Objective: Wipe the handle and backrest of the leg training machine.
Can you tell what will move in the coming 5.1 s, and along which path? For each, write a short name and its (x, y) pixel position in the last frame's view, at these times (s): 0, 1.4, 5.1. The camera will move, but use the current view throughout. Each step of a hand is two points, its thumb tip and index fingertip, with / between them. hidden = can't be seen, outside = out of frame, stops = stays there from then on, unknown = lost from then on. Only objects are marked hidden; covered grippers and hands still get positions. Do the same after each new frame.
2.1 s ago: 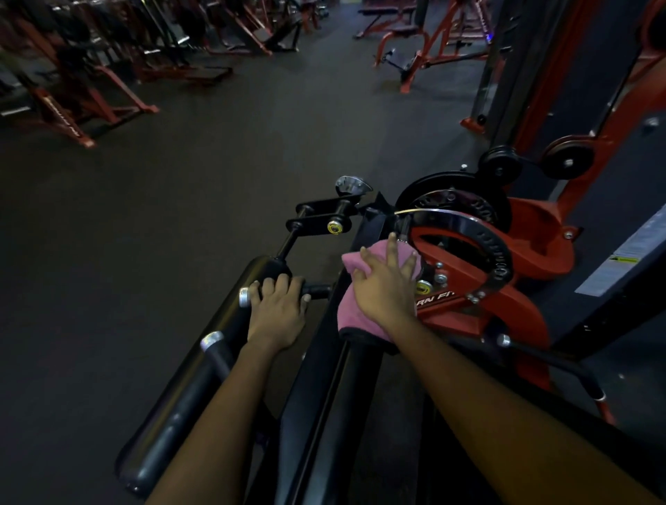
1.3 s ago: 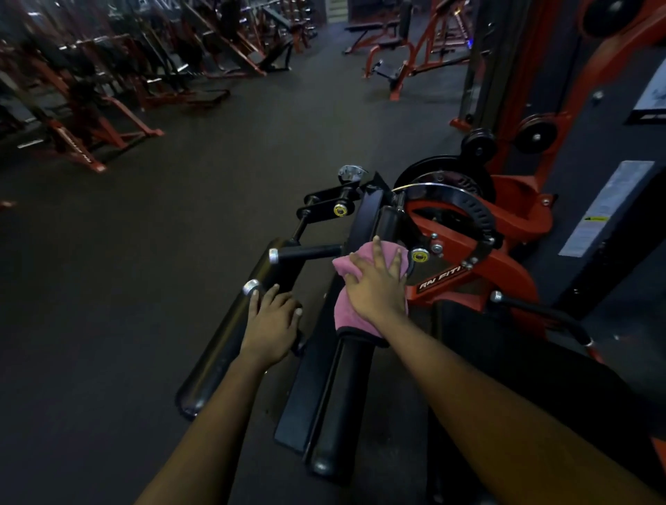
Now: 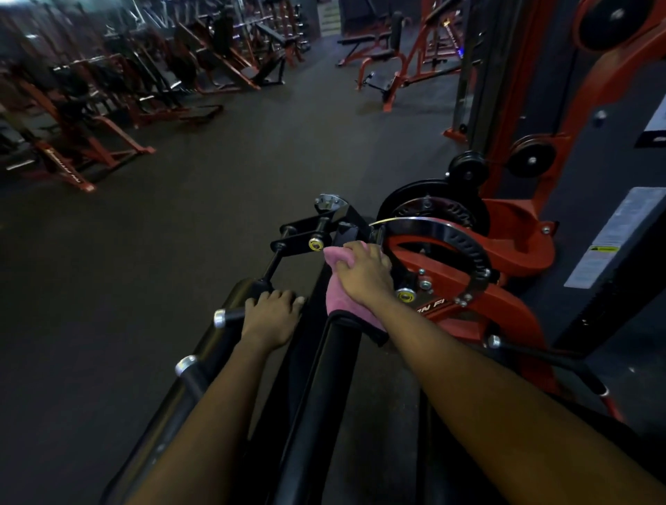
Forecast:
pink cleaning cloth: (354, 286) (381, 293) (354, 407)
left hand: (299, 299)/(293, 302) (304, 292)/(296, 307) (281, 378)/(273, 394)
right hand: (340, 262)/(344, 249) (373, 259)/(363, 264) (358, 346)/(339, 355)

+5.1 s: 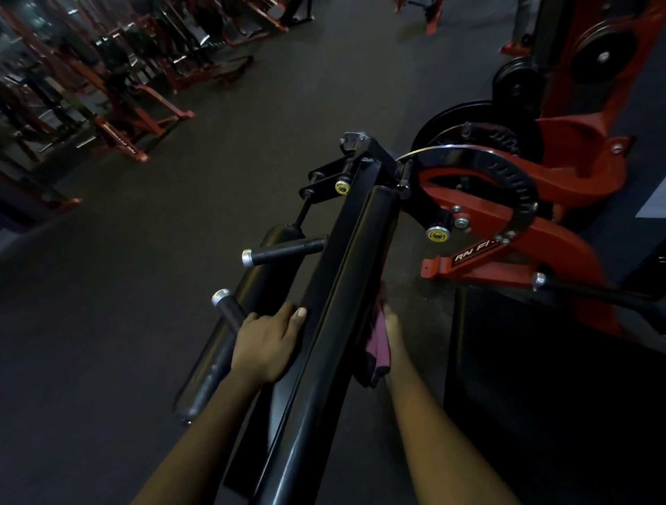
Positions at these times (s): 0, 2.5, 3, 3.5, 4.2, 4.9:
pink cleaning cloth: (377, 338) outside outside outside outside outside
left hand: (299, 308)/(294, 322) (280, 355)/(285, 343) (259, 365)/(272, 350) outside outside/(208, 493) (244, 399)/(266, 359)
right hand: (380, 282)/(362, 292) (331, 470)/(338, 456) outside outside outside outside/(306, 498)

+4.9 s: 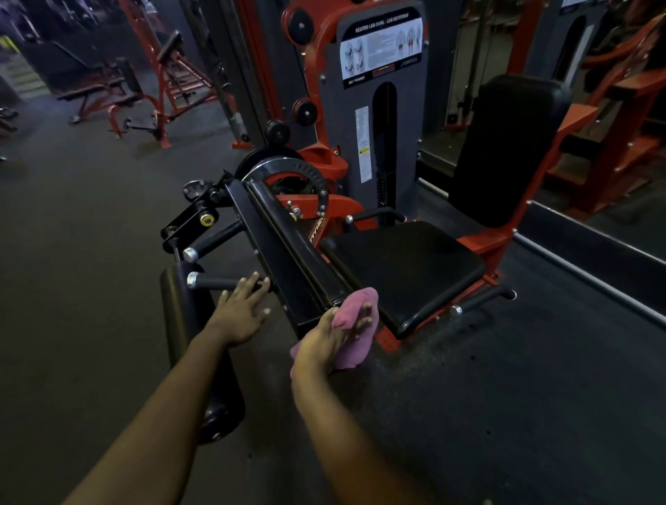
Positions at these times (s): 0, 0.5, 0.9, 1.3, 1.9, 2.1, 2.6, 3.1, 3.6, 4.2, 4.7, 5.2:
pink cleaning cloth: (347, 333) (348, 335) (344, 335) (334, 337) (358, 314) (353, 319) (346, 307) (343, 279) (334, 267) (327, 254) (330, 249) (346, 279)
left hand: (267, 307)/(263, 278) (266, 298)/(267, 281) (267, 295)/(266, 281) (268, 291)/(267, 282) (271, 275)/(266, 276) (281, 259)/(268, 273) (282, 262)/(275, 275) (279, 261)/(275, 271) (279, 260)/(277, 268) stops
right hand: (332, 302)/(340, 315) (333, 318)/(335, 331) (338, 312)/(341, 322) (351, 318)/(346, 324) (325, 283)/(340, 265) (332, 275)/(333, 280) (335, 256)/(326, 279) (328, 247)/(322, 248) (312, 232)/(308, 240) (310, 237)/(314, 236) (306, 242)/(311, 218) (337, 244)/(324, 271)

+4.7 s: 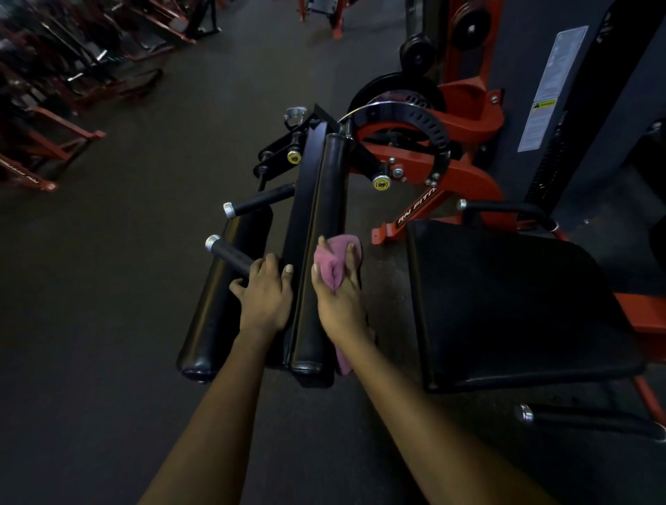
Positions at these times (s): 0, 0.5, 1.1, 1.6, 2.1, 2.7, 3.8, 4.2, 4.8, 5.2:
pink cleaning cloth: (339, 286) (349, 328) (335, 290) (341, 283) (352, 293) (342, 239) (353, 238) (355, 222) (349, 182) (347, 162)
left hand: (286, 264)/(283, 271) (285, 264)/(283, 270) (274, 268)/(281, 270) (276, 268)/(284, 270) (274, 267)/(282, 268) (275, 270)/(282, 269) (301, 201)/(297, 190) (301, 197)/(295, 186) stops
right hand: (311, 266)/(337, 233) (346, 287)/(342, 296) (301, 274)/(319, 235) (320, 256)/(335, 237) (344, 246)/(330, 263) (323, 203)/(334, 182) (344, 198)/(349, 195) (341, 183)/(328, 199) (333, 158)/(344, 152) (327, 137)/(338, 122)

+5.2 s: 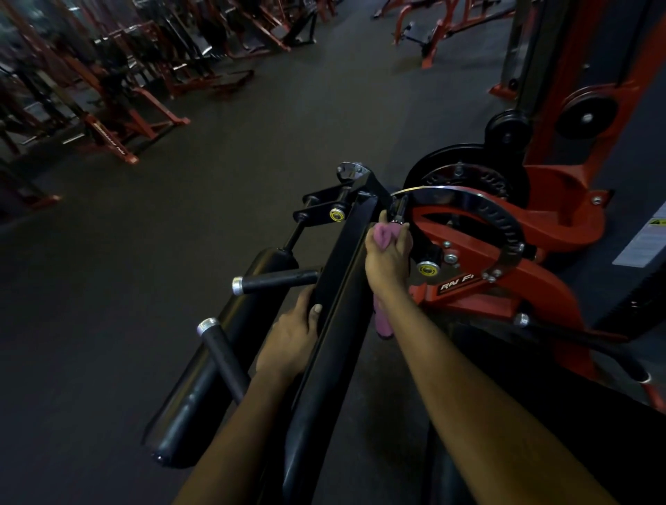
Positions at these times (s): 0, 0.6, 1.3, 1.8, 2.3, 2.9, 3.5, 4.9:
pink cleaning cloth: (386, 262) (384, 302) (375, 349) (341, 474) outside outside outside outside
left hand: (319, 303)/(319, 283) (318, 304)/(318, 284) (318, 304)/(317, 288) (293, 350)/(295, 350) outside outside outside outside
right hand: (368, 230)/(387, 212) (384, 257)/(387, 256) (381, 306)/(361, 313) (343, 424)/(335, 419) outside outside outside outside

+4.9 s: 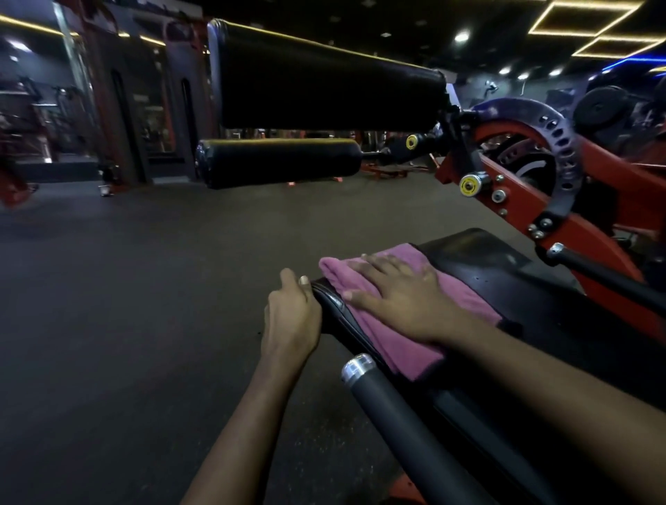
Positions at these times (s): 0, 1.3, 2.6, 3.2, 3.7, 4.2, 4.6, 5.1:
pink cleaning cloth: (406, 309) (390, 296) (418, 264) (430, 276) (436, 268) (454, 265) (461, 252) (477, 248)
left hand: (303, 272)/(300, 287) (291, 264)/(294, 277) (321, 258)/(319, 265) (321, 257)/(315, 262) (340, 240)/(330, 256) (344, 239)/(332, 259) (345, 240)/(332, 261) (350, 240)/(338, 265)
right hand: (348, 289)/(346, 261) (336, 277)/(333, 262) (364, 248)/(368, 257) (386, 260)/(380, 248) (394, 252)/(382, 244) (411, 248)/(407, 241) (420, 235)/(408, 237) (445, 233)/(429, 232)

